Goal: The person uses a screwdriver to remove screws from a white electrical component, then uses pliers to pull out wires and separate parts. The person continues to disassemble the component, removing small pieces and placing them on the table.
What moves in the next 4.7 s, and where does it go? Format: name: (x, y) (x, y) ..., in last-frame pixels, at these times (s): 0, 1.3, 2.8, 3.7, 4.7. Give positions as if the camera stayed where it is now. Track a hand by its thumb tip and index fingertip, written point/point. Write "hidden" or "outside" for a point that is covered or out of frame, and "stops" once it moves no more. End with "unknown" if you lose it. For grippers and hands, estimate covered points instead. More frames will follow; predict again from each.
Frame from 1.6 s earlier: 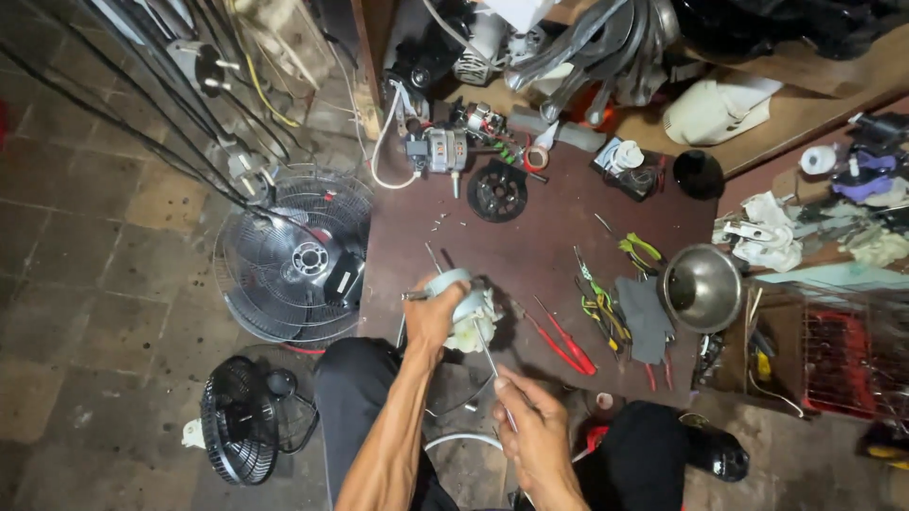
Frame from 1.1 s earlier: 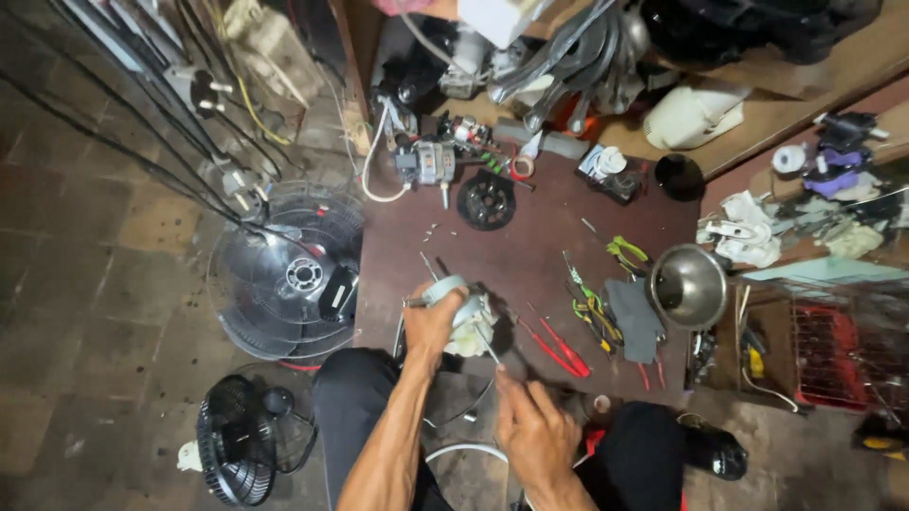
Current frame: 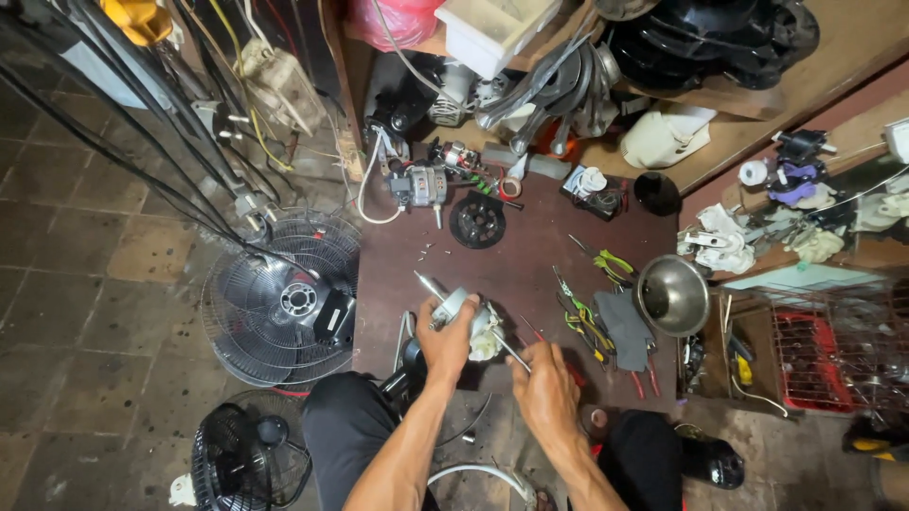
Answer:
red-handled screwdriver: (531, 373) (536, 362) (539, 349) (535, 363) (539, 366)
left hand: (473, 298)/(451, 300) (473, 297)/(453, 299) (475, 296)/(449, 300) (463, 294)/(441, 304) (453, 297)/(439, 310)
right hand: (511, 362)/(525, 360) (518, 355)/(521, 350) (506, 329)/(503, 314) (503, 338)/(508, 325) (510, 340)/(511, 334)

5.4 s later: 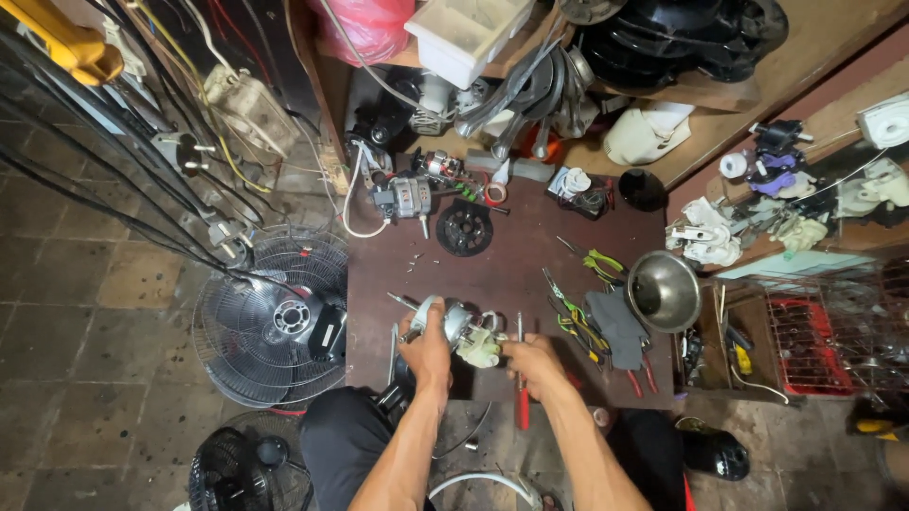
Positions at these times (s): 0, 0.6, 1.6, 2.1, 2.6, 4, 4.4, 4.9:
white plastic gearbox: (479, 348) (479, 345) (479, 344) (478, 346) (476, 345) (502, 261) (532, 243) (533, 248)
red-handled screwdriver: (521, 376) (528, 366) (549, 330) (547, 334) (560, 336) (548, 338) stops
black fan neck bracket: (398, 382) (398, 382) (398, 382) (398, 382) (398, 382) (396, 402) (394, 397) (452, 358)
left hand: (442, 302)/(431, 318) (444, 299)/(431, 313) (439, 301)/(425, 314) (443, 301)/(429, 315) (439, 301)/(428, 315) (435, 321)/(425, 320) (428, 315)/(432, 312) (405, 297)/(420, 297)
right hand: (499, 346)/(502, 344) (504, 329)/(519, 317) (517, 348)/(517, 345) (505, 333)/(515, 340) (529, 317)/(533, 311) (493, 267)/(510, 250) (525, 242)/(544, 234) (469, 374)/(484, 373)

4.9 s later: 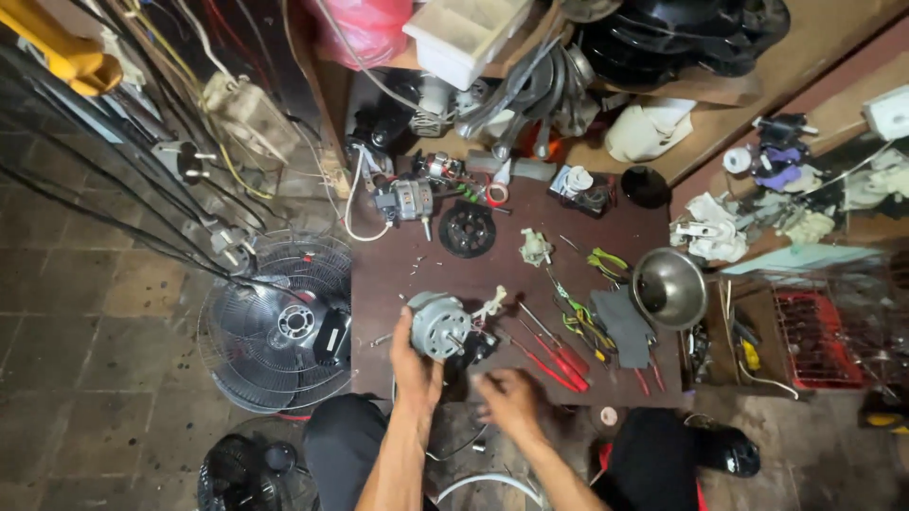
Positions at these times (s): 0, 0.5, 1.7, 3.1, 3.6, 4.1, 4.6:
silver fan motor: (439, 326) (451, 328) (522, 361) (518, 379) stops
black fan neck bracket: (457, 362) (398, 356) (412, 347) (412, 347) (412, 347) (412, 347) (421, 348)
thin red brush: (544, 366) (544, 366) (575, 364) (544, 473) (544, 450) (534, 475) (568, 416)
left hand: (409, 302)/(423, 301) (466, 329)/(446, 311) (521, 394)/(545, 365) (476, 433)/(474, 428) (467, 419)/(468, 444) (451, 399)/(438, 388) (440, 388)/(396, 328)
right hand: (475, 377)/(490, 376) (445, 374)/(449, 368) (588, 381)/(585, 373) (550, 475)/(543, 455) (550, 455)/(544, 439) (545, 477)/(536, 461) (516, 427)/(555, 392)

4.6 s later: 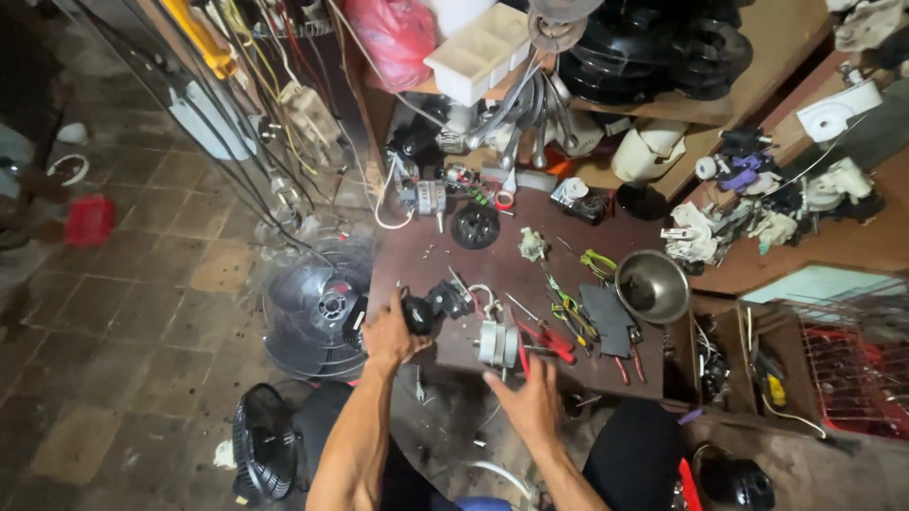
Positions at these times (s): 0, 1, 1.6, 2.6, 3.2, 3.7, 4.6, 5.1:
silver fan motor: (497, 343) (510, 305) (519, 305) stops
black fan neck bracket: (420, 312) (396, 362) (400, 377) (411, 391) (422, 393) (414, 383) stops
thin red brush: (523, 358) (499, 295) (467, 371) (480, 391) (467, 376) (477, 390) (472, 376) (504, 356)
left hand: (431, 344)/(400, 289) (389, 390)/(366, 358) (398, 404)/(376, 368) (408, 420)/(396, 374) (421, 425)/(412, 378) (404, 402)/(396, 367) (409, 409)/(393, 366) (414, 417)/(390, 372)
right hand: (487, 377)/(528, 357) (510, 328)/(514, 286) (454, 366)/(456, 392) (498, 399)/(499, 398) (467, 363)/(472, 365) (487, 389)/(492, 411) (485, 387)/(488, 397) (514, 371)/(517, 385)

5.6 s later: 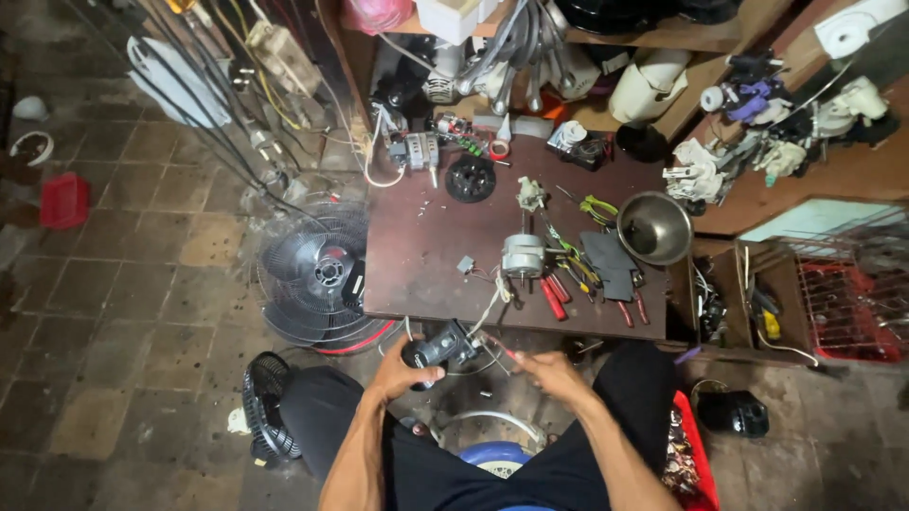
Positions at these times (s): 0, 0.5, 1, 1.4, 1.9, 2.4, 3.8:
black fan neck bracket: (439, 349) (435, 343) (423, 340) (422, 339) (429, 345) stops
thin red brush: (506, 352) (509, 360) (499, 340) (521, 331) (525, 325) (515, 350) (496, 323)
left hand: (444, 380)/(425, 342) (446, 370)/(414, 336) (437, 367)/(402, 336) (437, 364)/(398, 340) (441, 371)/(404, 339) (441, 368)/(408, 337) (428, 349)/(429, 347)
right hand: (519, 357)/(517, 371) (521, 368)/(528, 385) (514, 353)/(514, 356) (540, 345)/(542, 346) (531, 336)/(538, 342) (530, 351)/(528, 353) (514, 335)/(510, 331)

